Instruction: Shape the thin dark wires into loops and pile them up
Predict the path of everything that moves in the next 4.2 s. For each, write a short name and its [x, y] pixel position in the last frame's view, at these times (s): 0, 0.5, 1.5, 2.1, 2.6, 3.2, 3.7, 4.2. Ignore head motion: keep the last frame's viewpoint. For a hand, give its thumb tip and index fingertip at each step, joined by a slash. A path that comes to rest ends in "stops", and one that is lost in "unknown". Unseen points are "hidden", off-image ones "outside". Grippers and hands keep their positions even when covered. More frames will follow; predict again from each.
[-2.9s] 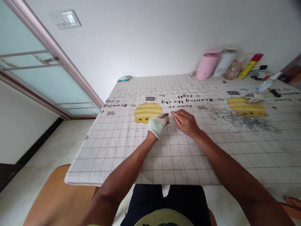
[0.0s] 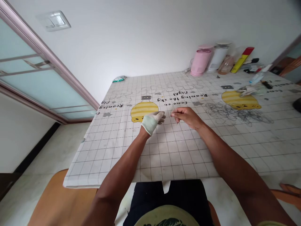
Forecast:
thin dark wire: [169, 114] [164, 119] [144, 104] [134, 97] [135, 95] hidden hidden hidden
thin dark wire: hidden hidden hidden hidden hidden [205, 114] [195, 114] [174, 109]
right hand: [172, 114]/[172, 117] [165, 122]/[166, 125] [143, 101]/[148, 104] [135, 97]/[136, 98] [141, 94]/[142, 96] [207, 114]/[208, 117] [195, 114]/[197, 116] [176, 108]/[178, 110]

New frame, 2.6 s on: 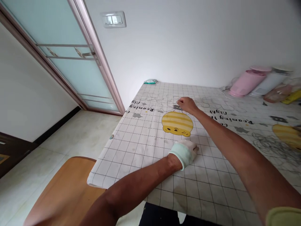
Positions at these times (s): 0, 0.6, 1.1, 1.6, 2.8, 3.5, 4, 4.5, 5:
thin dark wire: hidden [265, 149] [245, 143] [231, 134] [216, 139] [219, 138] stops
left hand: [199, 148]/[195, 153] [195, 144]/[194, 145] [196, 144]/[195, 145] [222, 133]/[220, 134] [213, 138]/[213, 145] [217, 139]/[217, 135] unknown
right hand: [179, 103]/[179, 106] [268, 150]/[269, 154] [245, 144]/[248, 146] [236, 134]/[235, 136] [230, 142]/[227, 136] [222, 140]/[217, 142] [223, 141]/[216, 144] [223, 141]/[224, 130] [227, 139]/[220, 137]

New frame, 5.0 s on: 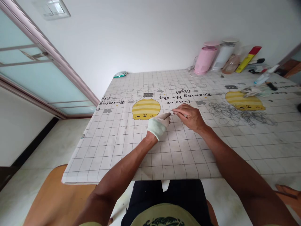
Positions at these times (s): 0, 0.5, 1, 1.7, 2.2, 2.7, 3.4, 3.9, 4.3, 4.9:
thin dark wire: [172, 112] [170, 114] [169, 113] [172, 115] [170, 116] [171, 116] [171, 117] [169, 121] stops
left hand: [169, 118]/[173, 114] [167, 114]/[166, 107] [171, 115]/[167, 108] [174, 117]/[175, 121] [171, 119]/[172, 126] [174, 117]/[175, 124] [173, 119]/[175, 121] [169, 119]/[168, 120] [165, 120]/[168, 120] [165, 117]/[168, 117]
right hand: [175, 112]/[171, 112] [174, 113]/[170, 114] [171, 112]/[170, 112] [173, 111]/[172, 111] [170, 115]/[171, 115] [171, 114]/[173, 114] [172, 116]/[172, 116] [170, 124]/[169, 122] [165, 127]/[167, 127] [170, 123]/[169, 126]

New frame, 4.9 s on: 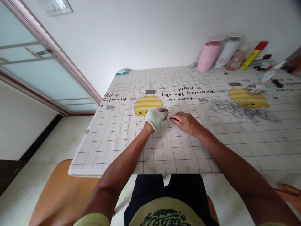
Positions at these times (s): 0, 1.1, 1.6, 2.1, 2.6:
thin dark wire: [169, 117] [180, 109] [178, 109] [178, 109] [168, 107]
right hand: [172, 119]/[171, 122] [182, 108]/[180, 111] [182, 108]/[181, 111] [181, 109]/[180, 111] [170, 107]/[169, 108]

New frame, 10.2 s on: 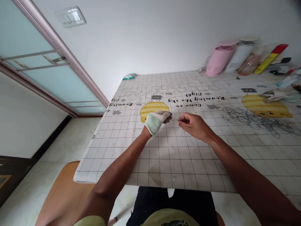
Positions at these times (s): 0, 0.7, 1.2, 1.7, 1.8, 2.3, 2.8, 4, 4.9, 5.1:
thin dark wire: [176, 119] [174, 118] [174, 116] [172, 117] [172, 116] [173, 115] [172, 116] [169, 126] [177, 125] [177, 124]
left hand: [170, 113]/[172, 115] [170, 119]/[172, 118] unknown
right hand: [178, 122]/[180, 124] [176, 118]/[177, 122] [177, 117]/[180, 121] [175, 117]/[177, 114] [175, 119]/[176, 112] [178, 117]/[173, 115] [178, 117]/[175, 114] [170, 128]/[178, 133] [177, 122]/[176, 125] [176, 122]/[176, 125]

